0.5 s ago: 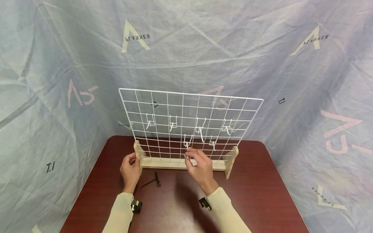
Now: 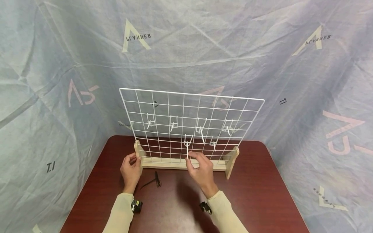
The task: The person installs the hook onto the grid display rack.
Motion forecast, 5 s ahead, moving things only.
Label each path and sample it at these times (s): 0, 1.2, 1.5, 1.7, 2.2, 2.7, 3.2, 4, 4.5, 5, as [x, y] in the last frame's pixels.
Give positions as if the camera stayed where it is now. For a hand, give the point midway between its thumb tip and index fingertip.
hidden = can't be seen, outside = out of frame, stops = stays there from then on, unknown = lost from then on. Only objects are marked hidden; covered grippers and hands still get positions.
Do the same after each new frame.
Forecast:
right hand: [188, 157] [163, 174] [158, 178] [156, 180] [156, 182] [160, 183] [164, 180] [167, 175] [164, 183] [163, 185]

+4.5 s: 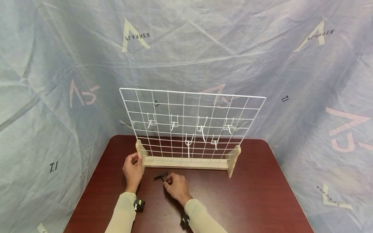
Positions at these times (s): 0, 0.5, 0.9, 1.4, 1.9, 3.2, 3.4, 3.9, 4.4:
black wire hook: [161, 177] [161, 177] [163, 177] [166, 178] [169, 179] [170, 170] [168, 166] [163, 159] [163, 149]
right hand: [166, 183] [165, 184] [170, 184] [173, 183] [175, 179] [171, 171] [167, 168] [162, 162] [160, 153]

